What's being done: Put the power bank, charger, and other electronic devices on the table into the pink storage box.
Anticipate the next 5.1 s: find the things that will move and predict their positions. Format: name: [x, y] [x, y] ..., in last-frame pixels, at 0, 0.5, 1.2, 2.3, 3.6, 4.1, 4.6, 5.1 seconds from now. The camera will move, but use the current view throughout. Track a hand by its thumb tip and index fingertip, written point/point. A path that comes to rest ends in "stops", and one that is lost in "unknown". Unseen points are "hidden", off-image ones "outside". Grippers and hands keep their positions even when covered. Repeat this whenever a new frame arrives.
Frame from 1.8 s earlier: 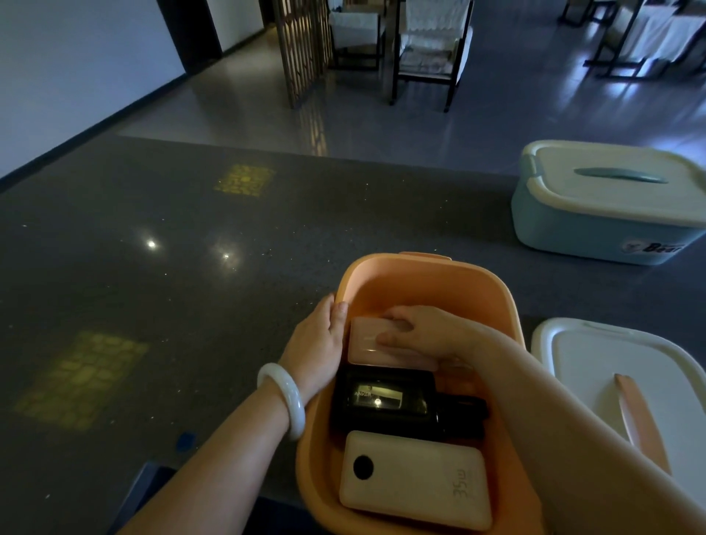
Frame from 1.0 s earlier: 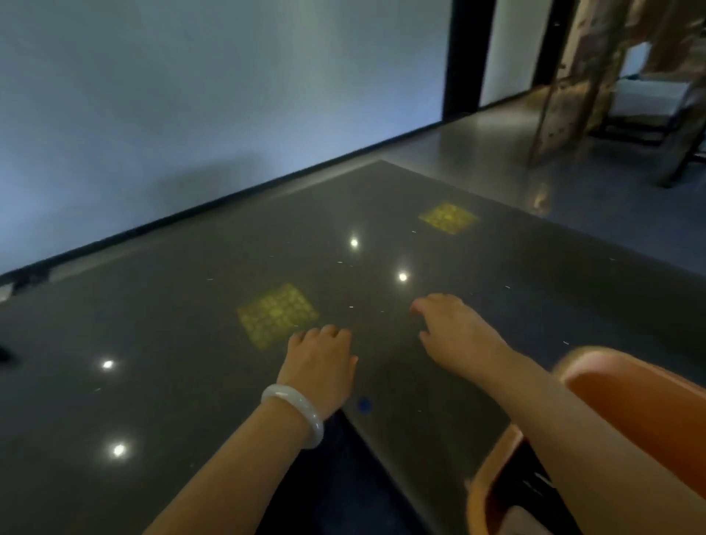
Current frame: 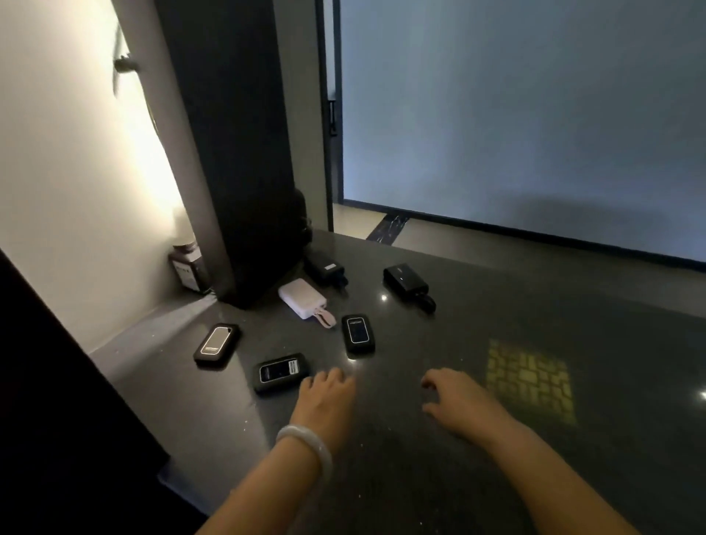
glossy black Anker power bank: [406, 281] [406, 281] [396, 277] [400, 280] outside hidden hidden hidden
matte black power bank with white sticker: [323, 266] [323, 266] [323, 266] [342, 277] outside hidden hidden hidden
left hand: [348, 399]/[356, 379] [351, 324]/[342, 312] [345, 280]/[330, 266] [359, 283]/[324, 264] outside/[686, 422] unknown
right hand: [419, 402]/[419, 379] [393, 325]/[398, 317] [388, 283]/[411, 264] [390, 287]/[417, 272] outside unknown

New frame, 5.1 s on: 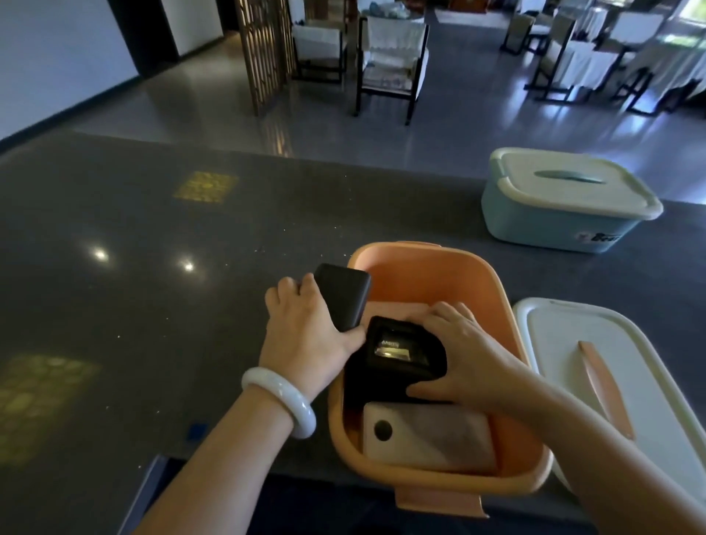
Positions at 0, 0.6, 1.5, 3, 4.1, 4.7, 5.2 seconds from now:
glossy black Anker power bank: [406, 351] [401, 416] [408, 424] stops
matte black power bank with white sticker: [339, 298] [342, 302] [383, 296] [400, 358] [398, 357] [397, 365] [397, 365]
left hand: [371, 320]/[318, 265] [367, 327]/[320, 272] [405, 314]/[357, 261] [346, 311]/[346, 290] [346, 312]/[342, 291] [269, 388]/[252, 353] outside
right hand: [401, 390]/[392, 323] [412, 457]/[385, 378] [408, 297]/[382, 299] [412, 337]/[405, 320] [410, 339]/[404, 331] [362, 337]/[345, 328] outside

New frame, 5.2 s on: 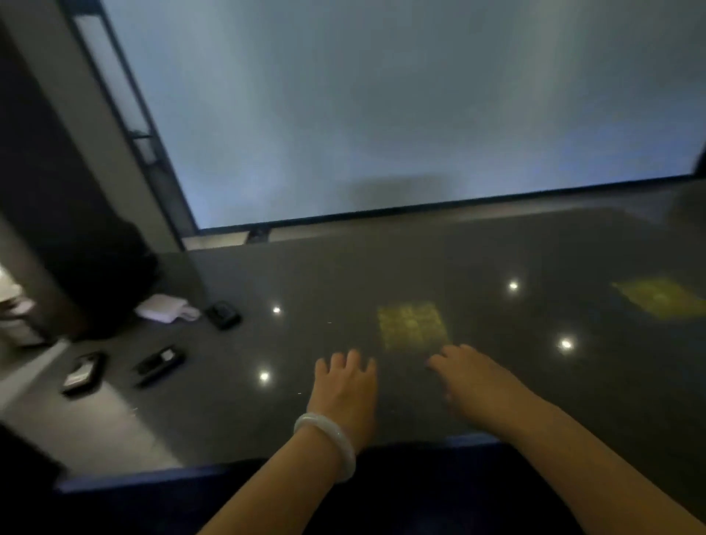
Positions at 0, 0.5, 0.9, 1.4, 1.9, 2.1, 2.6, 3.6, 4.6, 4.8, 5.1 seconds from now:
small black hotspot with white label: [159, 364] [159, 364] [159, 364] [160, 364] [168, 356] [180, 341] [285, 322] outside outside outside outside
small black hotspot with silver outline: [223, 315] [223, 315] [223, 315] [219, 312] [228, 330] [237, 328] [340, 316] outside outside outside outside
left hand: [368, 396]/[371, 354] [198, 388]/[199, 356] [161, 366]/[160, 348] [168, 371]/[152, 348] [180, 360]/[158, 344] [196, 346]/[174, 335] [302, 324]/[288, 316] outside outside outside outside
right hand: [448, 385]/[428, 364] [252, 364]/[245, 341] [205, 356]/[209, 343] [198, 318]/[221, 296] [214, 340]/[237, 315] [223, 338]/[243, 316] [317, 317]/[343, 293] outside outside outside outside

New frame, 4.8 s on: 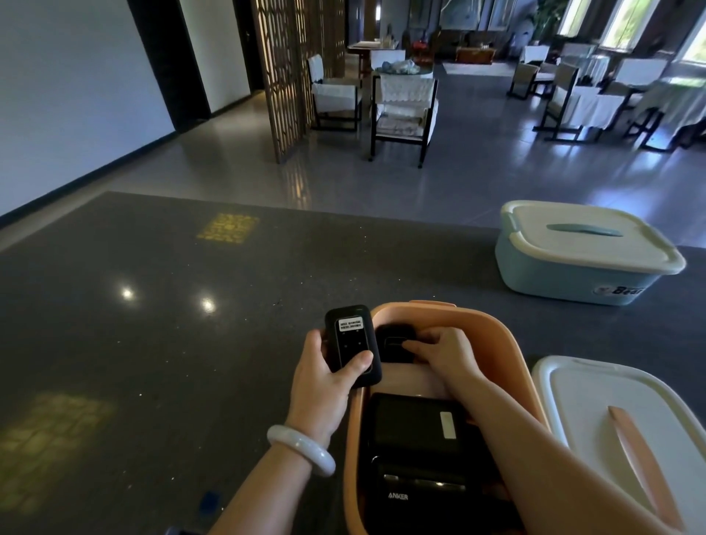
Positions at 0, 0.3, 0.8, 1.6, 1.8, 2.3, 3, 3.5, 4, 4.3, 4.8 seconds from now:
small black hotspot with white label: [353, 346] [356, 346] [408, 319] [433, 342] [432, 344] [434, 344] [436, 344] [434, 350] stops
left hand: [370, 353]/[343, 336] [373, 352]/[347, 332] [408, 322]/[393, 299] [388, 348]/[374, 305] [386, 350]/[372, 305] [387, 351]/[371, 304] [396, 341]/[382, 310] [234, 400]/[205, 391] outside unknown
right hand: [405, 342]/[407, 337] [414, 338]/[418, 327] [420, 321]/[417, 310] [443, 346]/[442, 343] [442, 350]/[442, 347] [441, 352]/[444, 349] [449, 337]/[451, 328] [255, 379]/[256, 352] outside unknown

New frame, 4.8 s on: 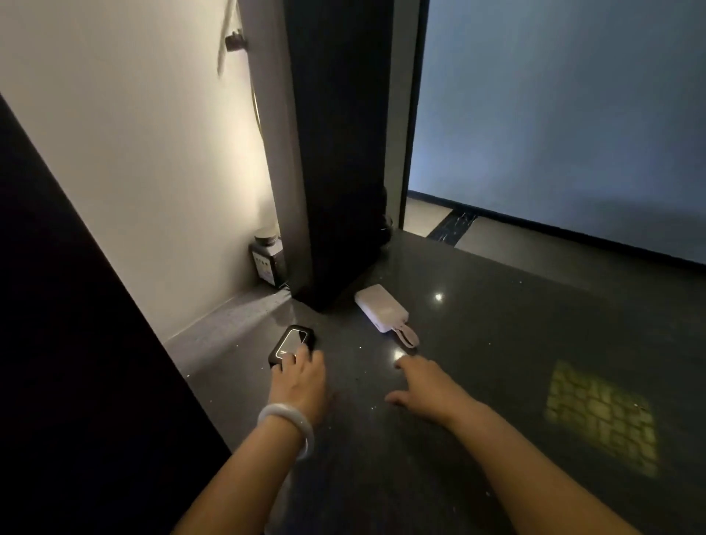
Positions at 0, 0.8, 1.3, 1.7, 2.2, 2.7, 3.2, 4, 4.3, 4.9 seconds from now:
small black hotspot with silver outline: [292, 346] [300, 342] [371, 351] [488, 419] outside hidden hidden hidden hidden hidden
pale pink power bank with loop cable: [381, 308] [374, 301] [448, 356] [585, 442] outside hidden hidden hidden hidden hidden
left hand: [337, 381]/[321, 353] [315, 341]/[289, 318] [391, 359]/[364, 324] [510, 441]/[488, 392] outside unknown
right hand: [385, 396]/[396, 363] [366, 320]/[395, 289] [434, 376]/[469, 348] [559, 461]/[618, 443] outside unknown

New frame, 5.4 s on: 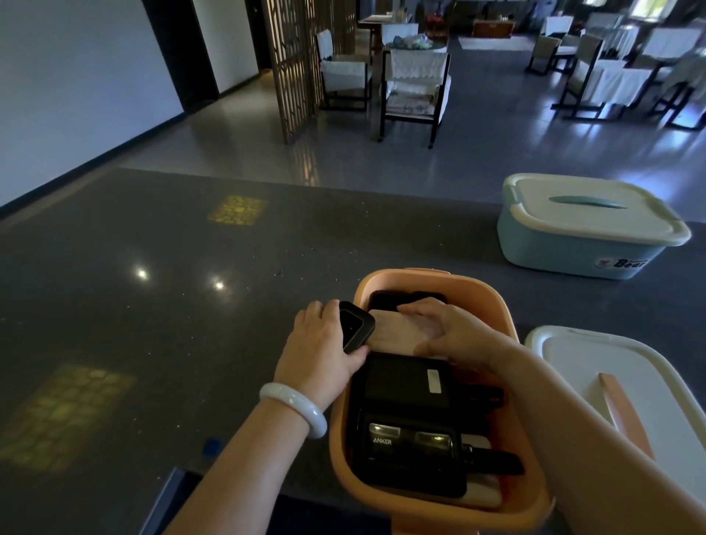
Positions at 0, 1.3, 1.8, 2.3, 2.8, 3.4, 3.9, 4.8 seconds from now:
small black hotspot with silver outline: [350, 328] [469, 304] [463, 314] stops
left hand: [370, 340]/[343, 290] [376, 334]/[370, 280] [383, 329]/[364, 277] [386, 332]/[365, 277] [387, 332]/[364, 277] [386, 333]/[365, 277] [385, 331]/[367, 277] [375, 318]/[360, 282]
right hand: [412, 351]/[396, 306] [483, 295]/[482, 292] [471, 311]/[477, 303] [468, 315]/[475, 305] [469, 314]/[474, 303] [469, 312]/[473, 297] [480, 294]/[477, 288] [427, 398]/[431, 352]

